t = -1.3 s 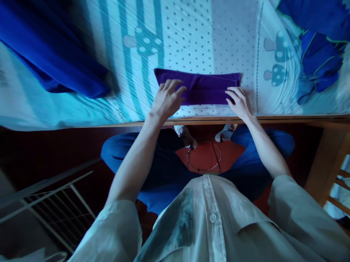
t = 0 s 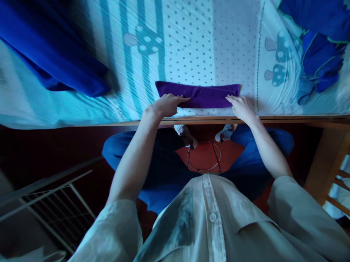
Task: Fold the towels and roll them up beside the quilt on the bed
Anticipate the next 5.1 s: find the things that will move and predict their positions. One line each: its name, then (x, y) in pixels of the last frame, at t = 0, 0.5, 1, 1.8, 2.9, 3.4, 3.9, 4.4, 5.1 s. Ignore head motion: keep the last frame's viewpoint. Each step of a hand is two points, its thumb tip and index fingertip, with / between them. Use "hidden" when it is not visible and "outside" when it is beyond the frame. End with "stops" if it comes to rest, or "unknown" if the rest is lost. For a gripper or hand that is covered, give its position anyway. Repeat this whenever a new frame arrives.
purple towel: (201, 96) (201, 95) (202, 91) (199, 89) (193, 68) (148, 39) outside outside outside
left hand: (175, 108)/(191, 96) (172, 100)/(183, 93) (172, 88)/(168, 80) (183, 91)/(180, 86) (153, 49)/(148, 48) outside (80, 25)/outside (84, 36)/(48, 6) (81, 28)/(43, 4)
right hand: (229, 105)/(221, 95) (231, 101)/(228, 92) (233, 90)/(234, 82) (216, 99)/(211, 84) (186, 85)/(186, 40) (39, 26)/(49, 5) unknown

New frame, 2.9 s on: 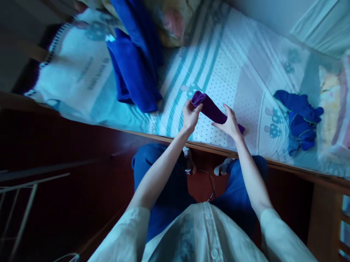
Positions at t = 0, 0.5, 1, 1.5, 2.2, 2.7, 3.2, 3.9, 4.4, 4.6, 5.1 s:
purple towel: (214, 112) (197, 93) (175, 61) (170, 62) (166, 59) (170, 74) stops
blue towel with green trim: (302, 127) (302, 127) (302, 127) (302, 127) (302, 127) (302, 127) (302, 127) outside hidden hidden hidden
left hand: (203, 101)/(198, 99) (167, 75)/(161, 61) (173, 85)/(158, 67) (168, 87)/(159, 73) (169, 84)/(156, 71) (202, 108)/(203, 97) (221, 145)/(227, 128) (219, 143)/(229, 126) (226, 144)/(232, 134) (227, 167)/(234, 163) outside/(287, 258)
right hand: (212, 123)/(220, 100) (165, 87)/(173, 80) (111, 36)/(124, 27) (100, 31)/(120, 24) (95, 29)/(117, 2) (246, 123)/(245, 122) (282, 138)/(288, 134) outside unknown

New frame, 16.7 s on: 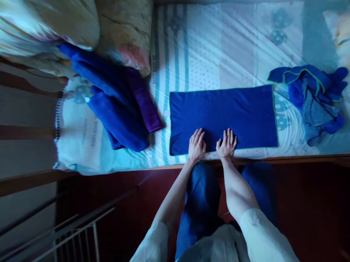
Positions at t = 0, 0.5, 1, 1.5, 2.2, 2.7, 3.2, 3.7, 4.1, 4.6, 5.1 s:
left hand: (203, 141)/(206, 132) (192, 132)/(192, 122) (193, 132)/(192, 120) (221, 122)/(223, 111) (184, 101)/(178, 93) (196, 137)/(193, 127) stops
right hand: (221, 140)/(224, 129) (221, 140)/(224, 130) (221, 140)/(224, 130) (221, 140)/(224, 130) (221, 140)/(223, 130) (221, 140)/(224, 130) (222, 140)/(225, 130) (205, 117)/(203, 109) (237, 100)/(240, 91) (259, 92)/(266, 85) (244, 110)/(248, 99)

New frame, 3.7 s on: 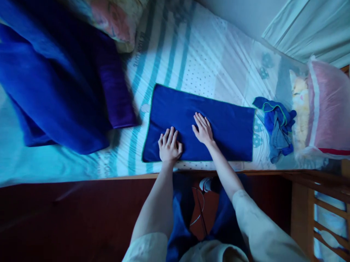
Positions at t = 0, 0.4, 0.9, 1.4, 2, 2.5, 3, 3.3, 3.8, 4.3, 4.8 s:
right hand: (193, 124)/(192, 114) (226, 115)/(229, 107) (243, 112)/(249, 108) (230, 124)/(234, 116) (245, 125)/(249, 118) (245, 110)/(251, 108) (242, 141)/(246, 132) (245, 138)/(248, 130) (227, 151)/(231, 145) (202, 158)/(201, 164) (206, 153)/(206, 162)

